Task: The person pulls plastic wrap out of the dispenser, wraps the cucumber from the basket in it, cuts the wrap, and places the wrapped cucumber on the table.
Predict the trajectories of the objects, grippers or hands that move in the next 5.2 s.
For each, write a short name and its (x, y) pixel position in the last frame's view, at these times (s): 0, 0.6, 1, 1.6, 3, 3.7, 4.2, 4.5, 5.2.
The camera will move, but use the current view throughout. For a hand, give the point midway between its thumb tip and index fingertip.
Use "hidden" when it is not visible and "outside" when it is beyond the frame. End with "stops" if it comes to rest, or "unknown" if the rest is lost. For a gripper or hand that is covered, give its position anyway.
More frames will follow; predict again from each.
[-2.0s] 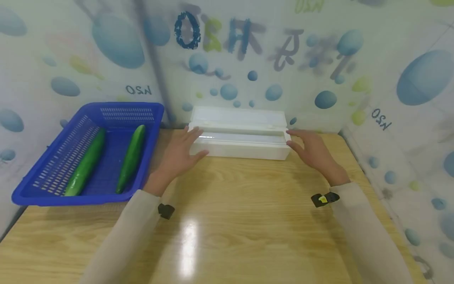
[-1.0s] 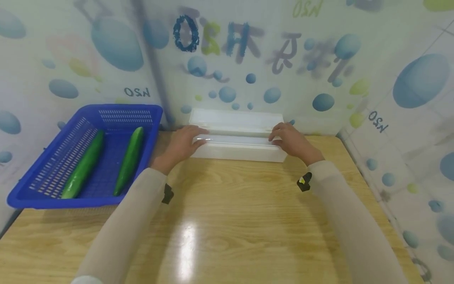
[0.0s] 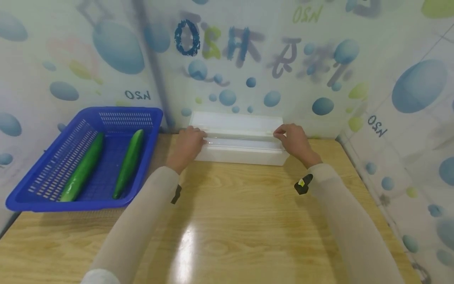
clear plastic wrap sheet: (239, 140) (238, 138) (239, 137) (238, 133) (240, 126) (242, 122) (242, 118) (243, 117) (245, 122)
left hand: (202, 139) (196, 133) (195, 128) (195, 121) (192, 106) (190, 98) (188, 92) (187, 90) (181, 101)
right hand: (271, 134) (272, 132) (274, 131) (278, 125) (285, 110) (292, 101) (297, 94) (300, 92) (310, 104)

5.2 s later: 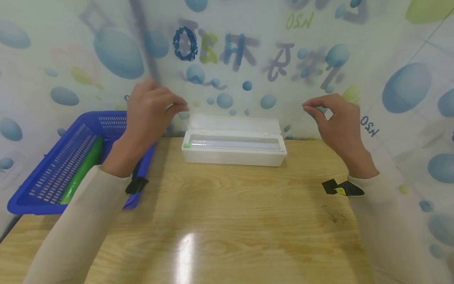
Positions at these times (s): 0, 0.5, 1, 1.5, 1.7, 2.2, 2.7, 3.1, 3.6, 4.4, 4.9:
clear plastic wrap sheet: (241, 123) (242, 139) (241, 161) (240, 179) (239, 184) (237, 189) stops
left hand: (180, 103) (178, 129) (181, 180) (184, 206) (185, 215) (187, 224) (184, 223) (184, 223) (184, 229) (178, 228) (143, 162)
right hand: (303, 105) (307, 134) (305, 171) (296, 197) (294, 207) (283, 222) (277, 225) (275, 219) (275, 221) stops

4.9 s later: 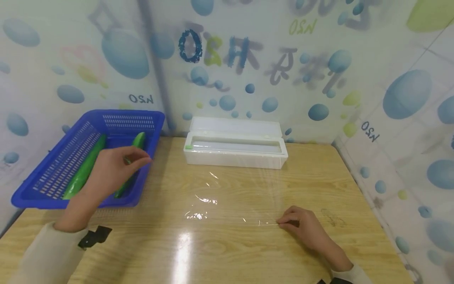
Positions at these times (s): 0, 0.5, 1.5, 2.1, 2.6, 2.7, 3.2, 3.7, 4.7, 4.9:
green cucumber: (133, 170) (133, 170) (133, 170) (134, 163) (135, 162) (135, 162) (134, 159) (132, 151) (143, 132) (150, 129)
left hand: (146, 160) (129, 132) (129, 143) (131, 151) (131, 153) (131, 153) (131, 151) (131, 142) (146, 118) (152, 118)

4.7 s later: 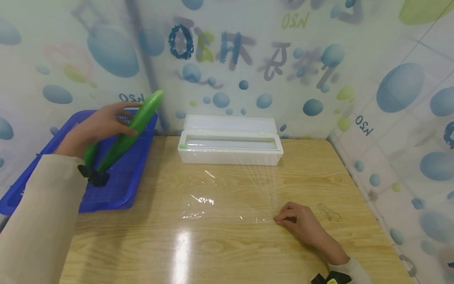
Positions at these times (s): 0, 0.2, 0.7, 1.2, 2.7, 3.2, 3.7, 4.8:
green cucumber: (131, 133) (138, 130) (162, 131) (185, 143) (229, 185) (231, 194) stops
left hand: (137, 118) (143, 117) (167, 122) (190, 136) (235, 184) (235, 193) (235, 198) (213, 195)

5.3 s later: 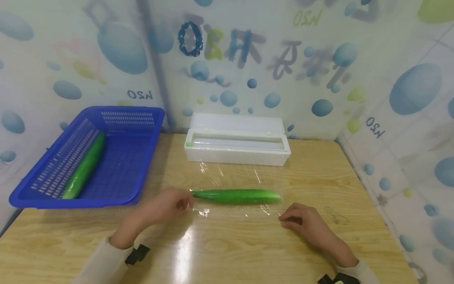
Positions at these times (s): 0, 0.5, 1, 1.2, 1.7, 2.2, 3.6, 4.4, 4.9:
left hand: (185, 209) (186, 216) (187, 209) (187, 206) (187, 201) (188, 197) (189, 189) (185, 184) (199, 190)
right hand: (277, 223) (277, 222) (276, 222) (277, 220) (278, 206) (278, 201) (274, 194) (271, 198) (270, 196)

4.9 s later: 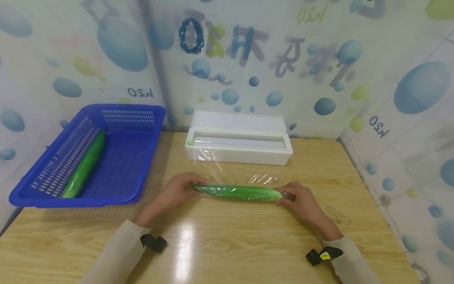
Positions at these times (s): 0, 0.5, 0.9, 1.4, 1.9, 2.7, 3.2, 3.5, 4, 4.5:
green cucumber: (238, 192) (239, 188) (240, 187) (240, 186) (240, 185) (240, 177) (238, 173) (238, 171) stops
clear plastic wrap sheet: (238, 176) (239, 174) (240, 173) (240, 172) (239, 171) (239, 167) (239, 165) stops
left hand: (200, 190) (199, 187) (199, 184) (199, 181) (197, 179) (197, 172) (195, 172) (195, 171) (194, 168) (194, 166)
right hand: (271, 196) (272, 192) (270, 188) (270, 187) (271, 183) (270, 179) (272, 175) (273, 173) stops

